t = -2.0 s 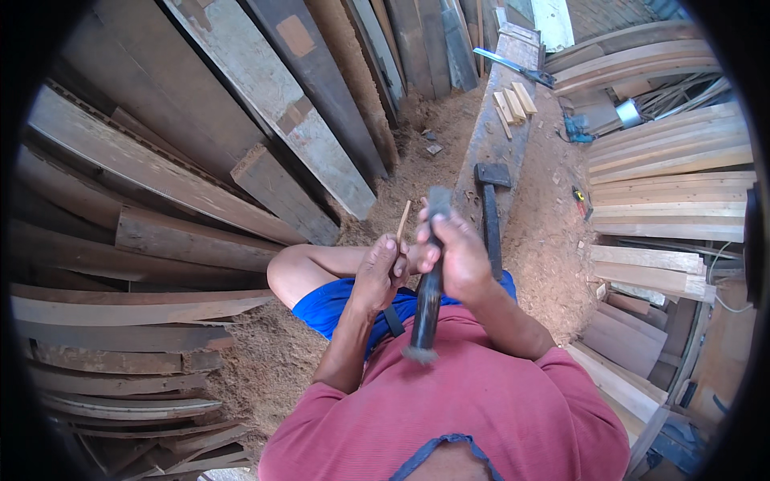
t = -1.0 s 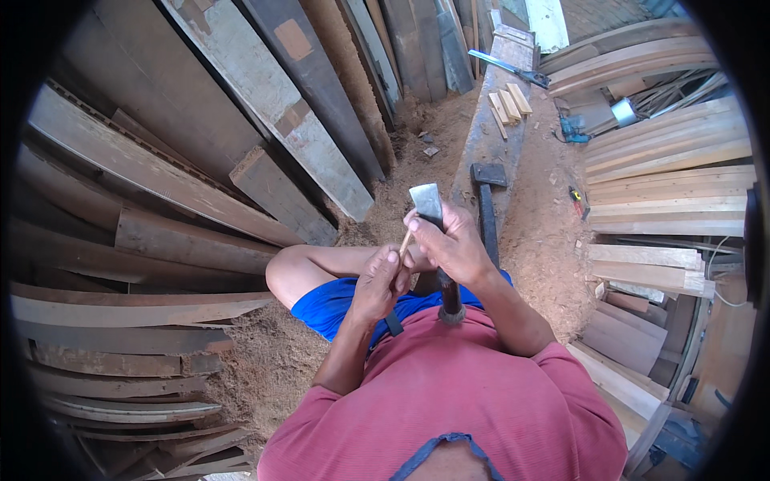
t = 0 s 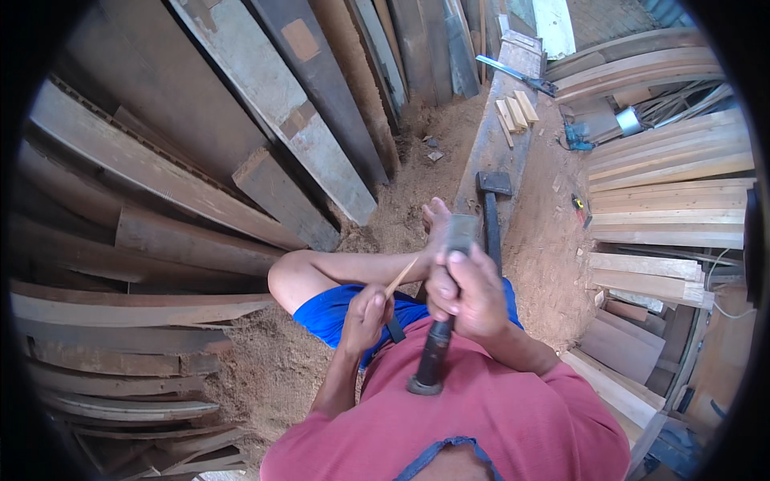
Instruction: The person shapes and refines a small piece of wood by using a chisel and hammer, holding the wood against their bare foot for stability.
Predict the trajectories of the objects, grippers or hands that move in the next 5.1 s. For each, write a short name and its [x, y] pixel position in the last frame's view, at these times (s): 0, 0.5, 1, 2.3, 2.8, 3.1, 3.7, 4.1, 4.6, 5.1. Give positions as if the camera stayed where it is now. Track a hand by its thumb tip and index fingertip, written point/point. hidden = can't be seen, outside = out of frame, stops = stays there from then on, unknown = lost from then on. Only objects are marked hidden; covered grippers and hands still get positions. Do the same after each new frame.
wide chisel with dark handle: [445, 305] [444, 257] [442, 266] [423, 314] [445, 258] [443, 258] [437, 303] [415, 313] [423, 313] [459, 258]
thin whittled wooden stick: [396, 283] [409, 248] [400, 226] [411, 227] [409, 265] [409, 237] [395, 259] [399, 223] [406, 234] [415, 256]
left hand: [374, 283]/[386, 297] [389, 257]/[412, 277] [387, 240]/[406, 252] [386, 261]/[401, 274] [388, 270]/[407, 295] [394, 249]/[415, 265] [379, 272]/[392, 288] [370, 237]/[395, 252] [382, 270]/[399, 286] [405, 278]/[406, 283]
right hand: [449, 252]/[437, 254] [423, 221]/[420, 224] [443, 227]/[431, 216] [424, 269]/[415, 278] [425, 230]/[421, 230] [437, 213]/[428, 210] [436, 259]/[423, 265] [402, 268]/[393, 276] [432, 268]/[423, 278] [441, 229]/[441, 231]

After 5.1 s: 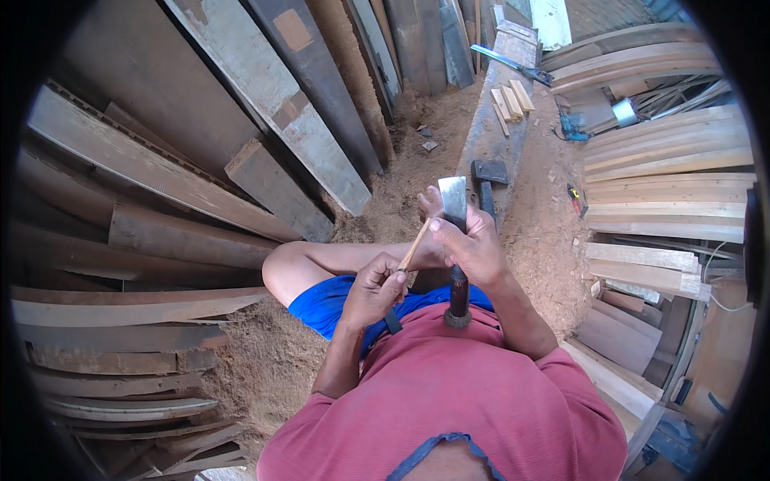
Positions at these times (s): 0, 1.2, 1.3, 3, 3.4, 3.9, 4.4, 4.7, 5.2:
wide chisel with dark handle: [457, 251] [417, 302] [422, 301] [416, 303] [447, 256] [431, 267] [415, 305] [460, 259] [441, 259]
thin whittled wooden stick: [411, 249] [395, 234] [397, 237] [404, 212] [408, 257] [397, 215] [398, 213] [392, 252] [405, 221]
left hand: [402, 272]/[403, 276] [386, 241]/[398, 249] [387, 250]/[398, 258] [381, 238]/[400, 250] [390, 255]/[412, 279] [382, 222]/[404, 237] [374, 241]/[389, 259] [373, 258]/[393, 278] [392, 231]/[405, 244]
right hand: [438, 222]/[438, 224] [404, 250]/[395, 258] [412, 252]/[403, 260] [413, 246]/[402, 253] [427, 220]/[422, 219] [438, 210]/[426, 208] [407, 254]/[396, 260] [444, 215]/[435, 211] [445, 205]/[435, 203]

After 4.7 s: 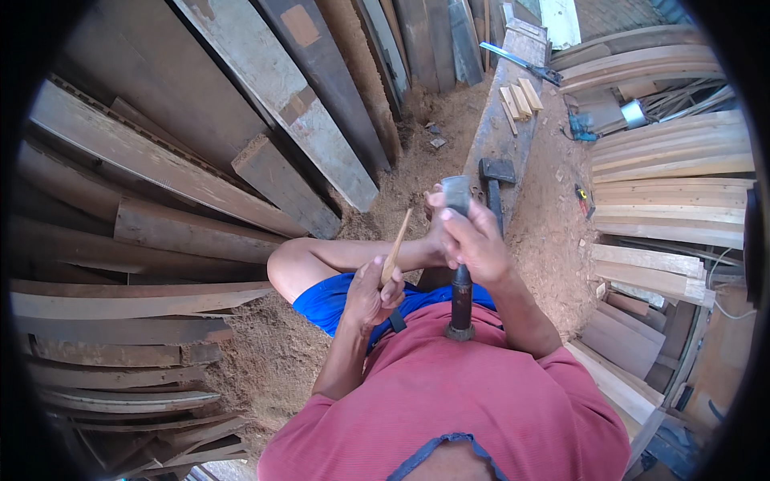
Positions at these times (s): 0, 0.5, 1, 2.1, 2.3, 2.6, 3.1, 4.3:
wide chisel with dark handle: [462, 257] [443, 257] [457, 294] [431, 303] [435, 302] [491, 295] [417, 296] [459, 263]
thin whittled wooden stick: [395, 249] [408, 219] [409, 257] [408, 234] [412, 240] [399, 283] [405, 206] [414, 212]
left hand: [375, 255]/[396, 276] [394, 229]/[408, 242] [391, 268]/[399, 275] [406, 248]/[415, 248] [409, 250]/[417, 251] [390, 287]/[395, 293] [390, 227]/[404, 225] [408, 209]/[423, 210]
right hand: [447, 213]/[437, 208] [448, 202]/[438, 200] [466, 237]/[452, 240] [425, 250]/[408, 258] [433, 252]/[414, 259] [512, 245]/[496, 249] [406, 241]/[393, 246] [453, 226]/[438, 228]

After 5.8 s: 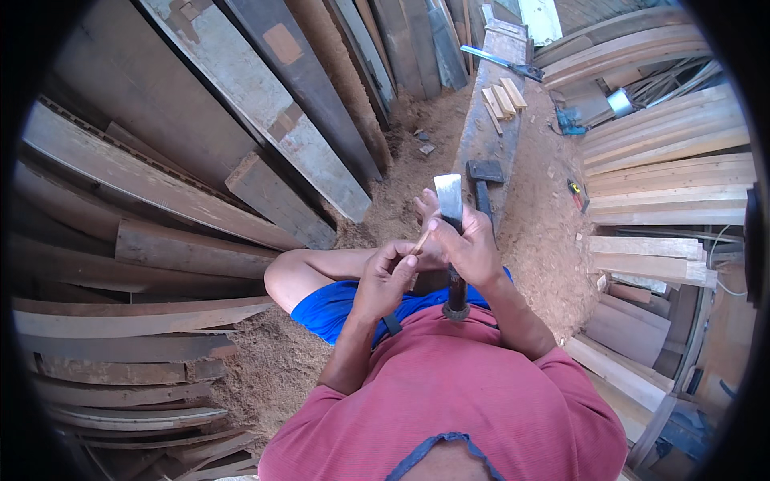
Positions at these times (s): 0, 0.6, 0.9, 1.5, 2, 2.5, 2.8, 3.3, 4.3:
wide chisel with dark handle: [455, 248] [415, 304] [424, 305] [454, 250] [450, 251] [416, 301] [455, 283] [412, 303] [423, 268]
thin whittled wooden stick: [419, 244] [398, 214] [409, 216] [417, 239] [408, 241] [408, 211] [399, 253] [403, 213] [389, 217]
left hand: [411, 256]/[416, 258] [385, 226]/[405, 231] [394, 243]/[411, 256] [407, 254]/[413, 259] [394, 246]/[408, 261] [387, 234]/[405, 234] [388, 267]/[396, 270] [382, 226]/[406, 231] [378, 229]/[394, 246]
right hand: [432, 222]/[433, 222] [402, 255]/[392, 263] [416, 260]/[409, 269] [433, 222]/[433, 218] [449, 207]/[439, 206] [407, 252]/[396, 259] [464, 228]/[452, 235] [403, 253]/[393, 261] [425, 215]/[409, 215]

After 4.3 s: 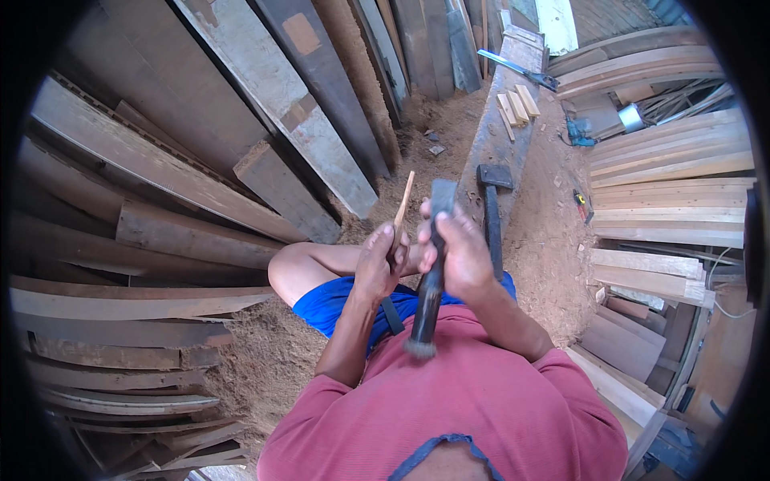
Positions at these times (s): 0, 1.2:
wide chisel with dark handle: [433, 268] [484, 284]
thin whittled wooden stick: [401, 214] [432, 257]
left hand: [388, 226]/[404, 244] [436, 264]/[440, 253]
right hand: [438, 215]/[421, 214] [458, 271]/[452, 276]

